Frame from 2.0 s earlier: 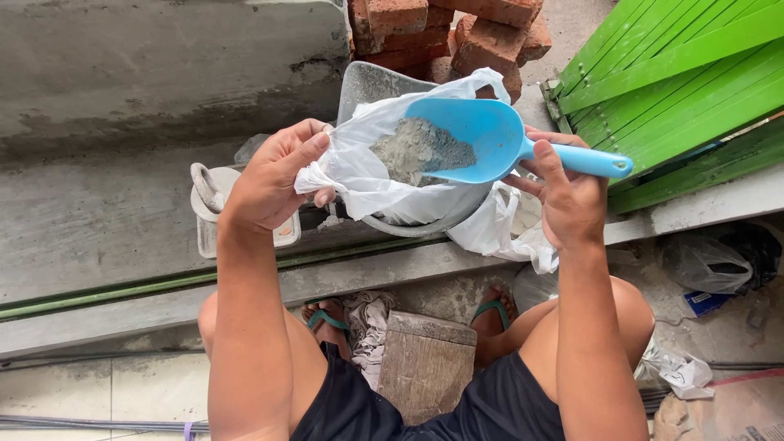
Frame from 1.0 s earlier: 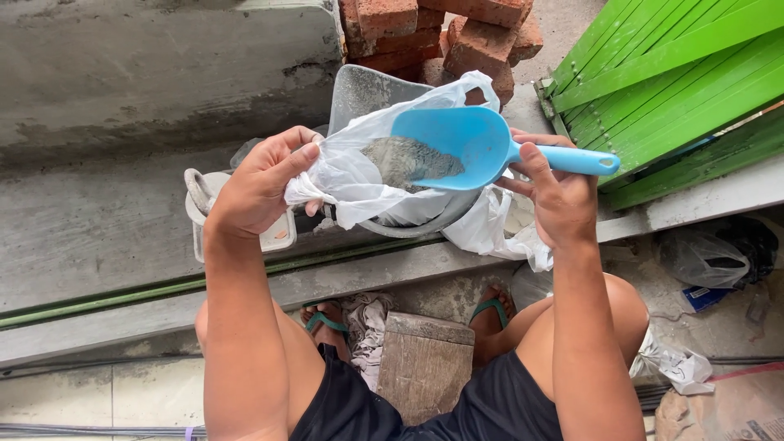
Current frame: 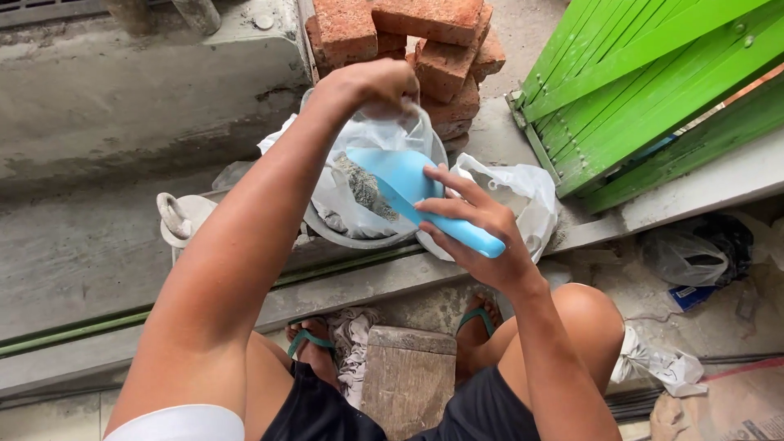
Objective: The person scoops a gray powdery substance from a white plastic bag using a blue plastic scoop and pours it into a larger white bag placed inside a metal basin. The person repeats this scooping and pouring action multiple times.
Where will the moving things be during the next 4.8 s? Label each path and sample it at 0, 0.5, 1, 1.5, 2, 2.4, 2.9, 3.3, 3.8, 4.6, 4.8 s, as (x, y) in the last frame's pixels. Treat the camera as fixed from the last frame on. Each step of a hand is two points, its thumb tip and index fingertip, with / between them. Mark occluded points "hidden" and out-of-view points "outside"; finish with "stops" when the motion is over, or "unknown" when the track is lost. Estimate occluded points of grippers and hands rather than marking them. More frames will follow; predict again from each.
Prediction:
blue plastic scoop: (419, 194) (429, 174) (546, 129) (556, 199) (522, 213) (535, 215) (550, 239) (530, 215) (487, 215) (511, 213) (484, 209)
small white plastic bag: (514, 202) (514, 202) (514, 202) (514, 202) (483, 192) (485, 192) (500, 182) (495, 183) stops
left hand: (414, 118)/(411, 119) (383, 148)/(382, 101) (324, 238)/(326, 163) (450, 286)/(408, 272) (489, 244)/(457, 209) (475, 233)/(465, 228) (471, 200)/(476, 206) (463, 198)/(475, 205) (443, 216)/(449, 208) (445, 206)/(453, 215) (443, 209)/(450, 218)
right hand: (425, 229)/(419, 210) (445, 196)/(445, 171) (637, 171)/(612, 154) (585, 201)/(594, 190) (520, 218)/(528, 204) (556, 224)/(564, 210) (578, 234)/(580, 230) (542, 218)/(554, 208) (495, 215)/(502, 206) (513, 212)/(523, 203) (492, 209)/(503, 203)

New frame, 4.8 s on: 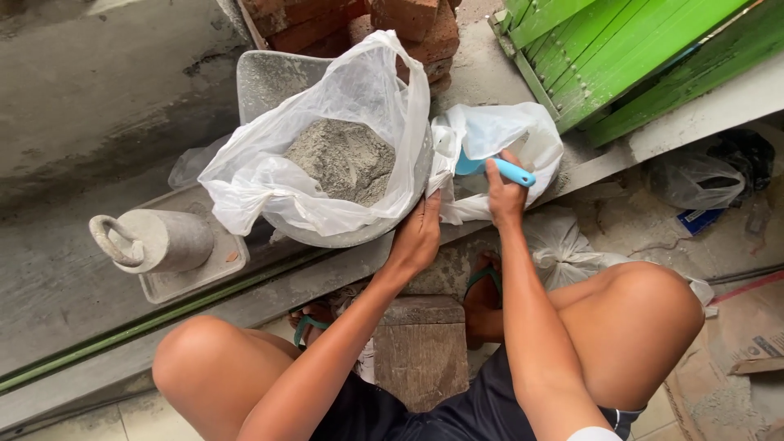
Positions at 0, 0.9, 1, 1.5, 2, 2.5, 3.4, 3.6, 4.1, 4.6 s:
blue plastic scoop: (483, 163) (553, 181) (565, 182) (596, 144) (544, 76) (452, 116) (393, 95) (396, 93) (399, 90) (375, 114)
large translucent white plastic bag: (331, 147) (331, 147) (331, 147) (331, 147) (331, 147) (304, 186) (308, 184) (308, 181) (291, 220) (291, 220)
small white plastic bag: (492, 149) (483, 171) (484, 172) (492, 206) (471, 232) stops
left hand: (439, 185)/(447, 190) (443, 181)/(452, 179) (443, 179)/(451, 176) (456, 202)/(444, 170) (293, 236)/(248, 128) (212, 278)/(239, 277) (278, 174)/(248, 189) (252, 134)/(249, 145) (285, 233)/(276, 172) (251, 84)/(237, 21)
right hand: (491, 161)/(502, 152) (601, 190)/(594, 177) (623, 195)/(612, 181) (677, 161)/(652, 143) (673, 69)/(620, 61) (540, 105)/(517, 102) (448, 46)/(450, 50) (459, 39)/(459, 49) (445, 60)/(457, 54) (408, 86)/(420, 73)

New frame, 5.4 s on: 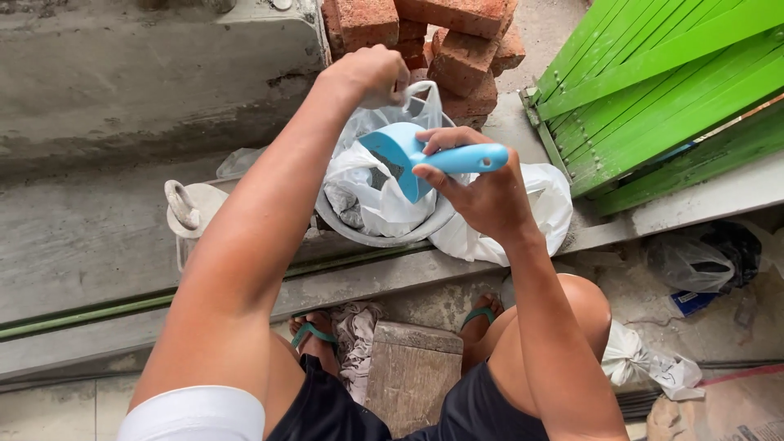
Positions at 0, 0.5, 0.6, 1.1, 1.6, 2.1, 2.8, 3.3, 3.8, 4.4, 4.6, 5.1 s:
blue plastic scoop: (414, 156) (425, 148) (434, 147) (405, 174) (394, 174) (394, 171) (388, 165) (385, 184) (437, 153) (631, 170) (630, 248) (527, 215)
large translucent white plastic bag: (377, 178) (381, 182) (381, 182) (357, 181) (369, 180) (355, 163) (363, 176) (350, 166) (358, 173) (372, 159) stops
small white plastic bag: (527, 214) (527, 214) (527, 214) (527, 214) (527, 214) (527, 214) (527, 214) (527, 214) (527, 214) (527, 214) (527, 214) (529, 192)
left hand: (400, 99)/(402, 102) (381, 239)/(394, 163) (348, 276)/(364, 192) (309, 231)/(312, 237) (348, 181)/(299, 184) (295, 103)/(300, 121) (284, 226)/(304, 218) (278, 179)/(288, 196) (278, 192)/(287, 186) (497, 308)/(496, 290) (518, 242)/(525, 218) (478, 200)/(477, 203)
right hand: (418, 170)/(428, 155) (427, 164)/(432, 143) (433, 161)/(437, 142) (415, 199)/(410, 187) (402, 183)/(404, 178) (398, 201)/(396, 200) (391, 189)/(385, 147) (393, 210)/(363, 188) (444, 176)/(443, 129) (692, 188)/(688, 159) (665, 258)/(675, 239) (536, 213)/(552, 200)

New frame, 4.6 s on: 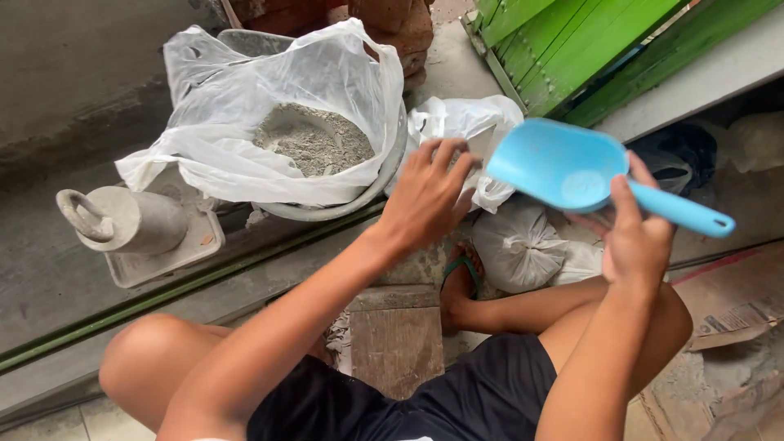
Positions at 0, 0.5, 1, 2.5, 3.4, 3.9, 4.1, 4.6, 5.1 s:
blue plastic scoop: (586, 174) (483, 158) (491, 149) (476, 146) (506, 158) (507, 150) (522, 144) (569, 72) (390, 56)
small white plastic bag: (466, 137) (473, 136) (473, 148) (471, 136) (464, 160) (466, 161) (465, 164) (411, 176) (411, 176)
left hand: (471, 190)/(474, 163) (432, 150)/(432, 154) (444, 104)/(447, 104) (450, 95)/(449, 103) (449, 89)/(444, 105) (450, 89)/(443, 108) (443, 94)/(440, 90) (419, 101)/(422, 83) (227, 133)/(158, 97)
right hand: (620, 179)/(629, 157) (491, 153)/(506, 136) (481, 156)/(495, 135) (479, 144)/(491, 136) (536, 162)/(524, 161) (534, 160)/(519, 155) (561, 155)/(543, 151) (643, 86)/(597, 72) (477, 56)/(428, 45)

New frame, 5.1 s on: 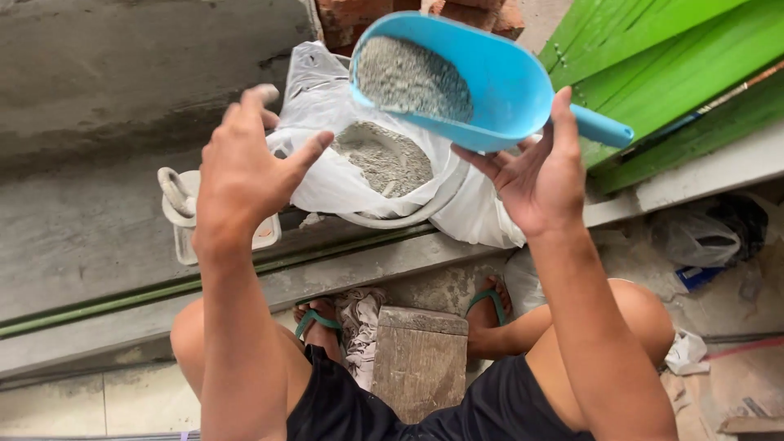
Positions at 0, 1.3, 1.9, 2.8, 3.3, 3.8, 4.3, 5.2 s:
blue plastic scoop: (480, 88) (400, 114) (454, 109) (456, 106) (439, 112) (446, 111) (461, 100) (449, 104)
large translucent white plastic bag: (361, 159) (347, 171) (353, 164) (371, 151) (358, 154) (359, 142) (359, 134) (376, 151)
left hand: (330, 134)/(276, 97) (391, 220)/(391, 215) (316, 166)/(291, 128) (334, 158)/(290, 127) (306, 114)/(312, 137) (279, 95)/(274, 106) (427, 210)/(411, 195) (341, 162)/(319, 162)
right hand: (564, 97)/(513, 84) (478, 115)/(442, 108) (515, 102)/(496, 87) (494, 100)/(496, 83) (476, 102)/(475, 80) (480, 102)/(480, 84) (492, 92)/(493, 72) (471, 100)/(476, 75)

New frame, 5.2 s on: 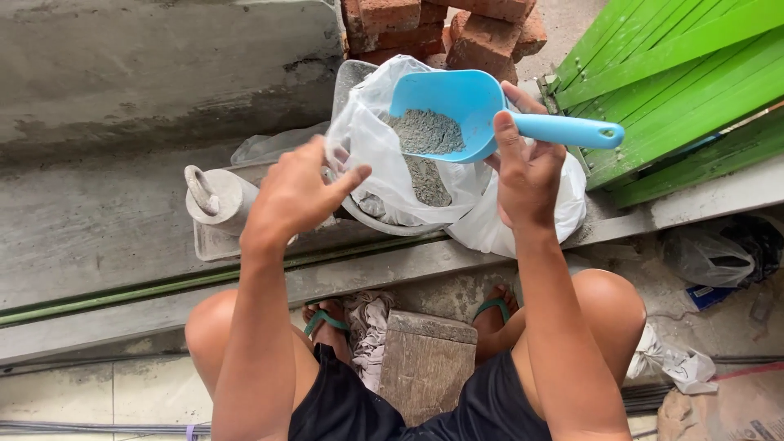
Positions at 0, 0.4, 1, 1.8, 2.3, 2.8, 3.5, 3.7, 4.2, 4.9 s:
blue plastic scoop: (478, 119) (469, 121) (437, 150) (436, 153) (441, 158) (434, 148) (419, 159) (429, 143) (443, 142) (633, 104)
large translucent white plastic bag: (398, 159) (385, 154) (379, 150) (393, 145) (398, 149) (398, 147) (377, 151) (377, 151) (377, 155) (428, 153)
left hand: (368, 170)/(345, 168) (313, 110)/(312, 134) (309, 103)/(320, 133) (318, 40)/(320, 50) (389, 88)/(377, 86) (351, 154)/(325, 173) (313, 110)/(314, 134) (310, 107)/(314, 130) (308, 104)/(321, 128) (317, 123)/(324, 119)
right hand: (500, 116)/(505, 91) (484, 121)/(490, 91) (441, 160)/(439, 124) (428, 157)/(427, 130) (435, 166)/(431, 136) (432, 171)/(421, 144) (421, 183)/(406, 159) (428, 170)/(417, 145) (450, 161)/(440, 133) (709, 134)/(681, 107)

